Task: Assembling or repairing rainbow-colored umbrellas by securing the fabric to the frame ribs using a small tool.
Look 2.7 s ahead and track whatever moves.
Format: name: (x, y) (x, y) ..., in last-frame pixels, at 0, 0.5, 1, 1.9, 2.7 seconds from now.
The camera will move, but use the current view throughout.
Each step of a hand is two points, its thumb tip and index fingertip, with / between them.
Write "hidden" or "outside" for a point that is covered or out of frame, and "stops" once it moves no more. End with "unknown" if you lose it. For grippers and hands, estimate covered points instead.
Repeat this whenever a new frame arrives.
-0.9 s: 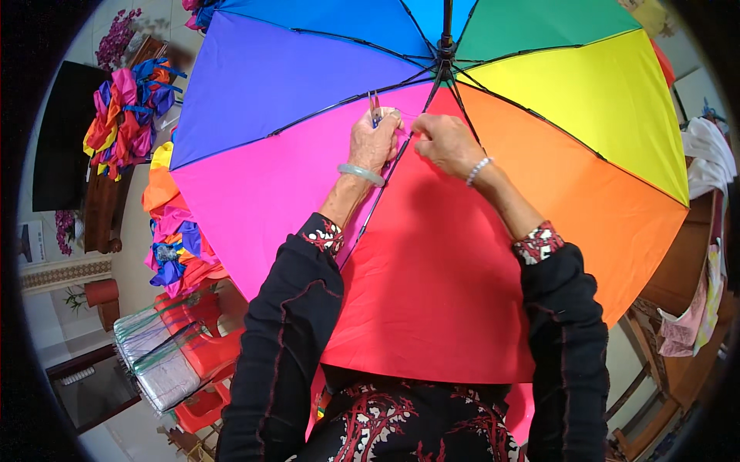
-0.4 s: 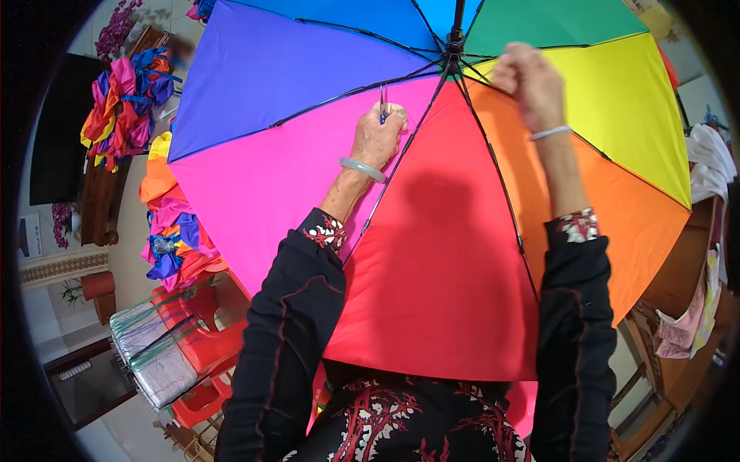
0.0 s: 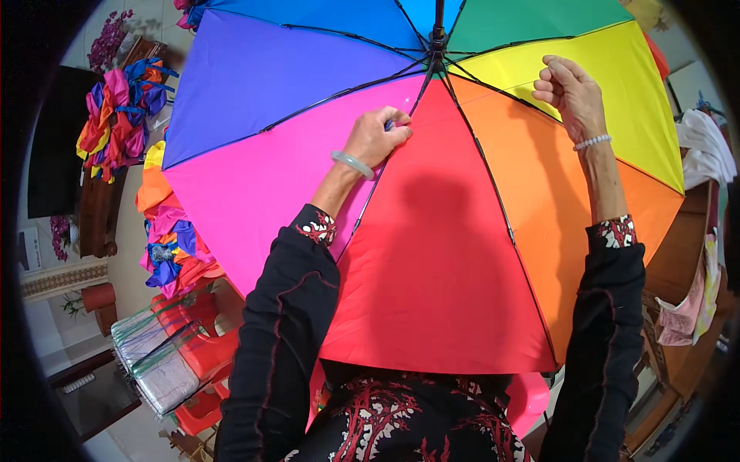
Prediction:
open rainbow umbrella: (435, 92) (437, 96) (436, 94) (438, 91) (420, 80)
small blue thread snips: (391, 122) (401, 117) (392, 131) (408, 132) (381, 109)
needle with dark thread: (515, 88) (550, 88) (482, 125) (589, 54) (525, 122)
left hand: (408, 127)/(403, 125) (402, 129)/(397, 123) (379, 141)/(374, 136) (397, 143)/(387, 138) (398, 116)/(392, 121)
right hand: (555, 60)/(545, 58) (607, 71)/(595, 65) (417, 124)/(420, 124) (655, 49)/(651, 38) (442, 110)/(443, 119)

